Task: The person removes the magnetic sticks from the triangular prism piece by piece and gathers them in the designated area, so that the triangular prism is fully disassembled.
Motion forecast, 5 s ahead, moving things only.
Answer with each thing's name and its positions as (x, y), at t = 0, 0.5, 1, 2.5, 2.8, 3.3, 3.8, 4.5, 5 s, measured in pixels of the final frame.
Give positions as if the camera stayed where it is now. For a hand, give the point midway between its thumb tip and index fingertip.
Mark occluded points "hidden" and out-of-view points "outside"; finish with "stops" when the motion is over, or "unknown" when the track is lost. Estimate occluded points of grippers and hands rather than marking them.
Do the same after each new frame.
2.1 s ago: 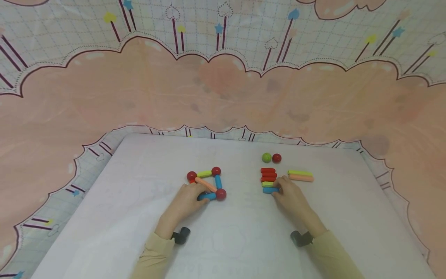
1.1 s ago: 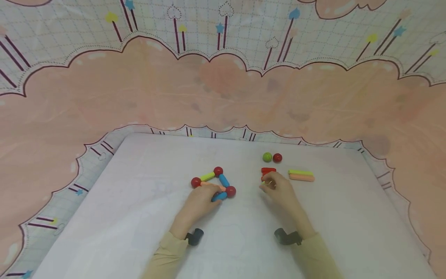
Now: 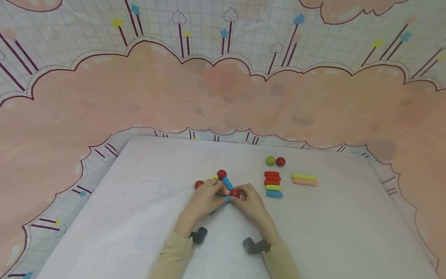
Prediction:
red magnetic ball: (235, 194) (235, 195) (236, 196) (262, 183) (277, 174) (292, 160) (291, 160) (290, 162) (289, 164)
left hand: (222, 197) (222, 202) (220, 203) (221, 202) (216, 206) (210, 212) (214, 208) stops
right hand: (228, 194) (228, 196) (229, 196) (254, 182) (268, 173) (285, 158) stops

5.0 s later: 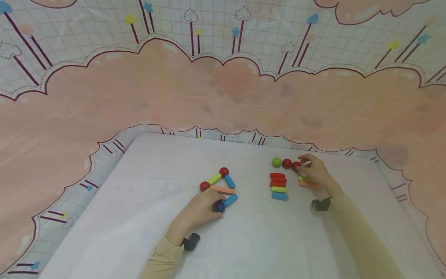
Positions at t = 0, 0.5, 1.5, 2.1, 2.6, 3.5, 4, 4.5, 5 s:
short blue magnetic stick: (231, 200) (231, 200) (231, 200) (230, 200) (231, 203) (232, 206) (244, 204) (263, 205) (278, 203)
right hand: (293, 163) (295, 160) (242, 184) (226, 199) (223, 205) (221, 208) (236, 205) (255, 206) (272, 205)

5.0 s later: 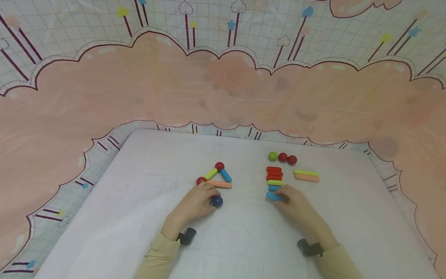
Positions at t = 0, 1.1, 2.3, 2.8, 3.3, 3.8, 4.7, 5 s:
dark blue magnetic ball: (217, 201) (217, 201) (220, 202) (223, 200) (235, 199) (237, 198) (240, 197) (246, 192)
short red magnetic stick: hidden hidden (213, 196) (215, 196) (224, 199) stops
short yellow-green magnetic stick: (210, 174) (210, 174) (209, 175) (208, 175) (208, 181) stops
red magnetic ball: (220, 167) (220, 167) (217, 167) (214, 167) (208, 174) stops
left hand: (213, 202) (213, 201) (209, 196) (211, 195) (222, 198) stops
right hand: (268, 199) (278, 196) (233, 197) (215, 199) (226, 199) (227, 199) (230, 196) (237, 191)

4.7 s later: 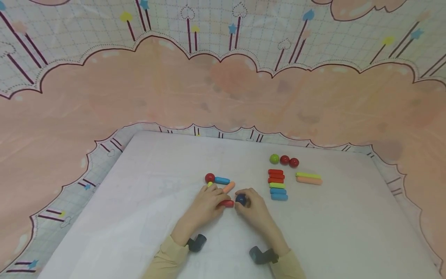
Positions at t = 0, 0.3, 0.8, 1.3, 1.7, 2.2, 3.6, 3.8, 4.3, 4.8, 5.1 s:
dark blue magnetic ball: (241, 199) (247, 194) (276, 179) (299, 166) (306, 161) stops
left hand: (223, 202) (222, 203) (220, 202) (219, 201) (216, 202) (214, 203) (213, 203) (212, 203) (214, 204) (218, 203) (219, 204)
right hand: (231, 198) (238, 193) (267, 178) (292, 165) (299, 160) (298, 161) (302, 160) (305, 159) (299, 157) (272, 167) (251, 181)

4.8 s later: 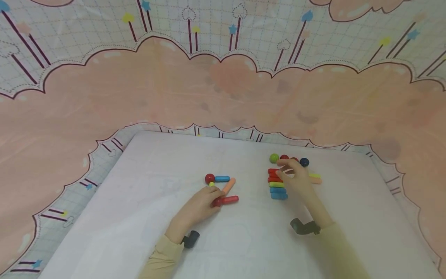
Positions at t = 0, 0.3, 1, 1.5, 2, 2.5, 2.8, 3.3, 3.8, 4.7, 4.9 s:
short red magnetic stick: (230, 200) (232, 200) (231, 200) (233, 203) (234, 203) (234, 203) (234, 203) (238, 202) (259, 201) (281, 201) (280, 200)
right hand: (271, 167) (251, 180) (225, 200) (221, 203) (221, 202) (221, 202) (221, 203) (227, 202) (251, 200) (279, 200) (279, 200)

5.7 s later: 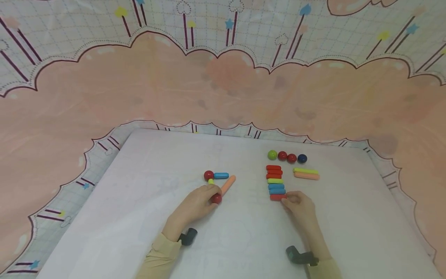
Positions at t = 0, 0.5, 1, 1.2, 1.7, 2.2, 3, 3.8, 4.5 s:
long peach magnetic stick: (228, 184) (228, 185) (227, 185) (227, 185) (224, 189) (223, 191) (228, 197) stops
right hand: (280, 197) (284, 192) (258, 180) (245, 180) (219, 192) (217, 194) stops

